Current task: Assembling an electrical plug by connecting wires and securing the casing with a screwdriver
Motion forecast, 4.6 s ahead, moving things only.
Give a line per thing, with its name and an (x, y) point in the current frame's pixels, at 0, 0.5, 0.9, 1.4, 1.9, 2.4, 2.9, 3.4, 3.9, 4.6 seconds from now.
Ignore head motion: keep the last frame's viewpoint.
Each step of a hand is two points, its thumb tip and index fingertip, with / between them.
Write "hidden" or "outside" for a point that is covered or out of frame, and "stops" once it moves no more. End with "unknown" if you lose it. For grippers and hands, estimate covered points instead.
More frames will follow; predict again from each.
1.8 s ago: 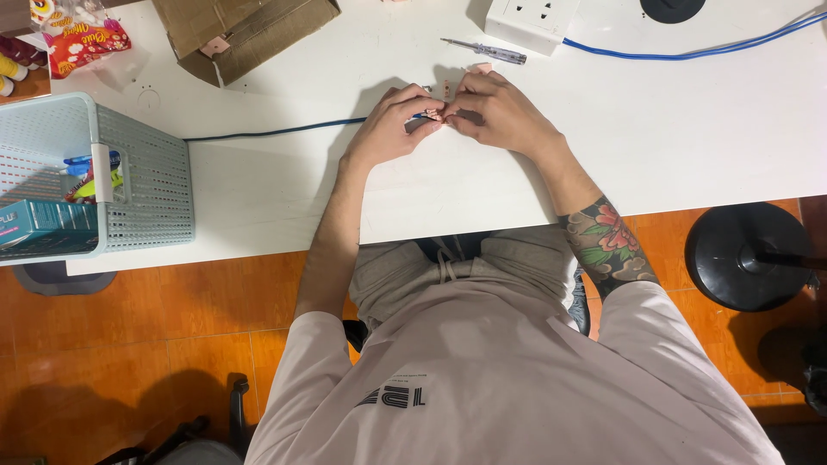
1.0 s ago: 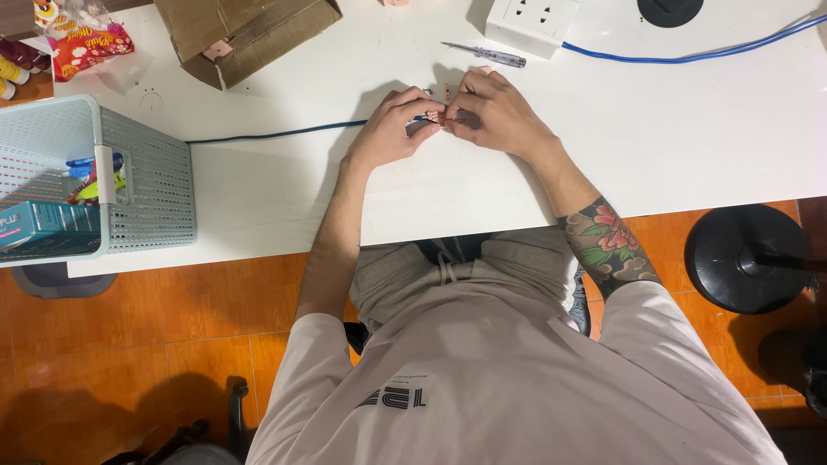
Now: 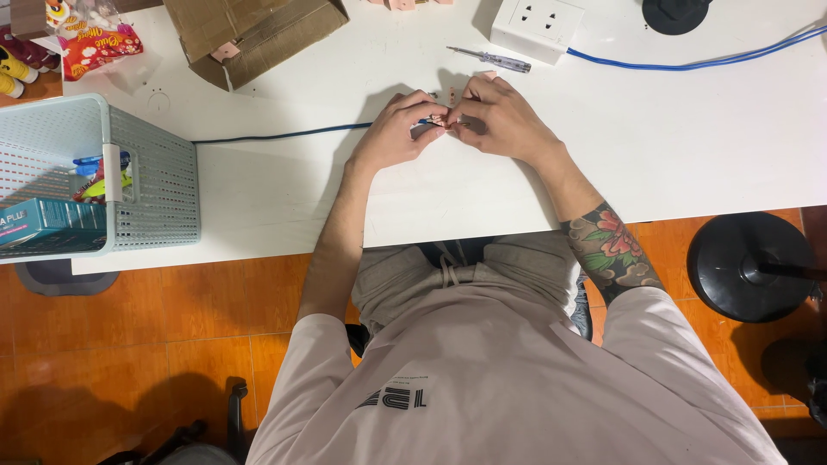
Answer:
left hand: (442, 129)/(447, 118) (440, 130)/(447, 116) (442, 130)/(447, 117) (442, 130)/(449, 114) (442, 130)/(449, 117) (442, 131)/(448, 119) (411, 97)/(415, 75) (454, 106)/(454, 87) (449, 124)/(450, 107) (454, 133)/(451, 120)
right hand: (448, 129)/(449, 120) (449, 127)/(450, 116) (450, 129)/(448, 120) (449, 126)/(453, 119) (451, 129)/(450, 118) (448, 129)/(451, 118) (482, 79)/(485, 61) (491, 76)/(502, 55) (505, 71)/(514, 62) (499, 55)/(497, 39)

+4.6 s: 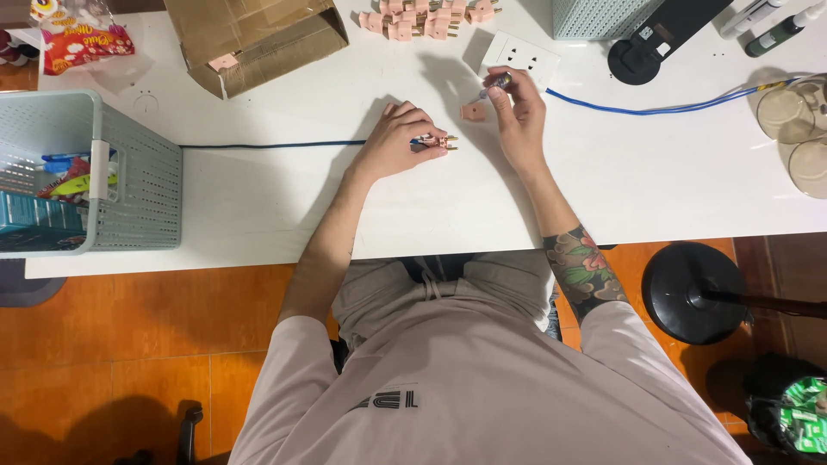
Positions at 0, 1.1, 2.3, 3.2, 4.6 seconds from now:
clear-handled tester screwdriver: (494, 85) (457, 117) (453, 110) (450, 115) (456, 112)
right hand: (492, 86)/(490, 72) (466, 107)/(457, 111) (445, 114)/(447, 92) (451, 119)/(439, 99) (448, 114)/(465, 102)

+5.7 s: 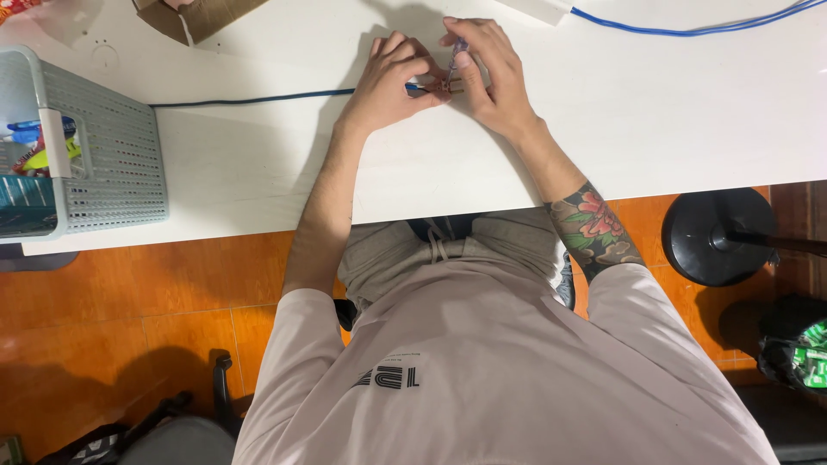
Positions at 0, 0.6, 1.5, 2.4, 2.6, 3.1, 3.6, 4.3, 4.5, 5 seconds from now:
clear-handled tester screwdriver: (457, 54) (457, 55) (455, 57) (501, 44) (478, 68) stops
pink plug cover: hidden hidden hidden (464, 52) (445, 80) (438, 89) (440, 88) (439, 88) (439, 89) (443, 83)
left hand: (448, 99)/(436, 85) (446, 98)/(435, 84) (448, 99)/(430, 88) (415, 51)/(414, 53) (422, 54)/(423, 51) (430, 59)/(425, 60) (429, 60)/(419, 58) (426, 61)/(417, 61) (424, 61)/(413, 63) (443, 72)/(437, 76)
right hand: (461, 55)/(446, 25) (460, 57)/(446, 23) (453, 62)/(445, 43) (460, 67)/(471, 42) (450, 95)/(450, 69) (444, 99)/(445, 79) (446, 103)/(451, 78) (446, 102)/(452, 79) (446, 102)/(452, 79) (443, 95)/(453, 71)

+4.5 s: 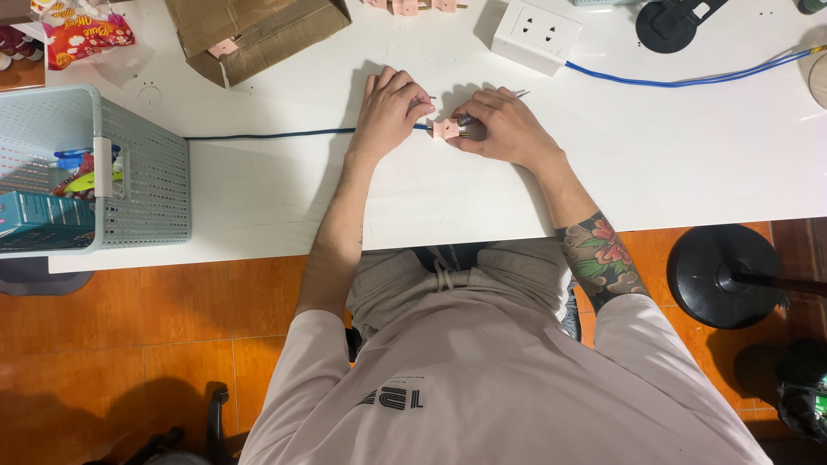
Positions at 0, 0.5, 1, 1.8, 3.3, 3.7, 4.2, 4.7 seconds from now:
pink plug body with brass pins: (447, 132) (449, 126) (448, 125) (448, 120) (409, 52) (419, 60) (437, 71) (439, 72)
clear-handled tester screwdriver: (478, 114) (479, 113) (478, 113) (478, 109) (458, 91) (457, 93) (468, 89) (467, 92)
pink plug cover: (446, 129) (449, 123) (448, 122) (447, 117) (410, 52) (420, 61) (433, 70) (435, 71)
left hand: (433, 105)/(422, 106) (449, 114)/(444, 118) (453, 112)/(443, 105) (448, 110)/(446, 106) (405, 68)/(400, 51) (416, 74)/(412, 65) (438, 84)/(440, 75) (439, 85)/(444, 75)
right hand: (452, 140)/(457, 120) (449, 134)/(458, 113) (446, 129)/(454, 110) (444, 128)/(453, 105) (427, 102)/(435, 92) (444, 102)/(438, 95) (447, 83)/(442, 79) (444, 87)/(443, 81)

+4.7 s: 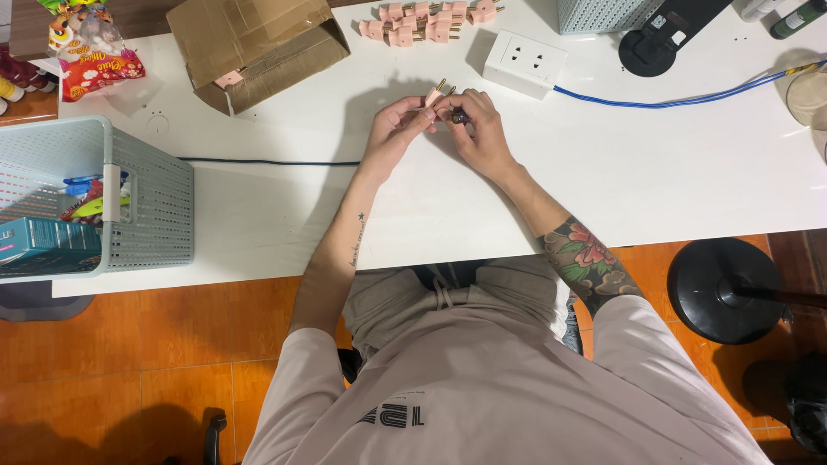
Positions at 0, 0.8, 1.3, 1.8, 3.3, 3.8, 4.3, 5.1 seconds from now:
pink plug body with brass pins: (434, 99) (434, 102) (436, 104) (411, 85) (405, 81) (412, 83) stops
clear-handled tester screwdriver: (461, 116) (461, 118) (468, 110) (485, 88) (459, 106) stops
pink plug cover: (430, 98) (430, 100) (433, 102) (409, 85) (403, 81) (409, 82) stops
left hand: (434, 111)/(439, 102) (428, 105)/(439, 104) (431, 107)/(438, 107) (402, 91)/(407, 87) (400, 90)/(402, 84) (411, 96)/(404, 94) stops
right hand: (439, 112)/(438, 107) (440, 112)/(437, 109) (441, 109)/(448, 95) (481, 82)/(470, 64) (450, 108)/(450, 99) (455, 108)/(462, 105) (455, 104)/(452, 92) (455, 107)/(461, 104)

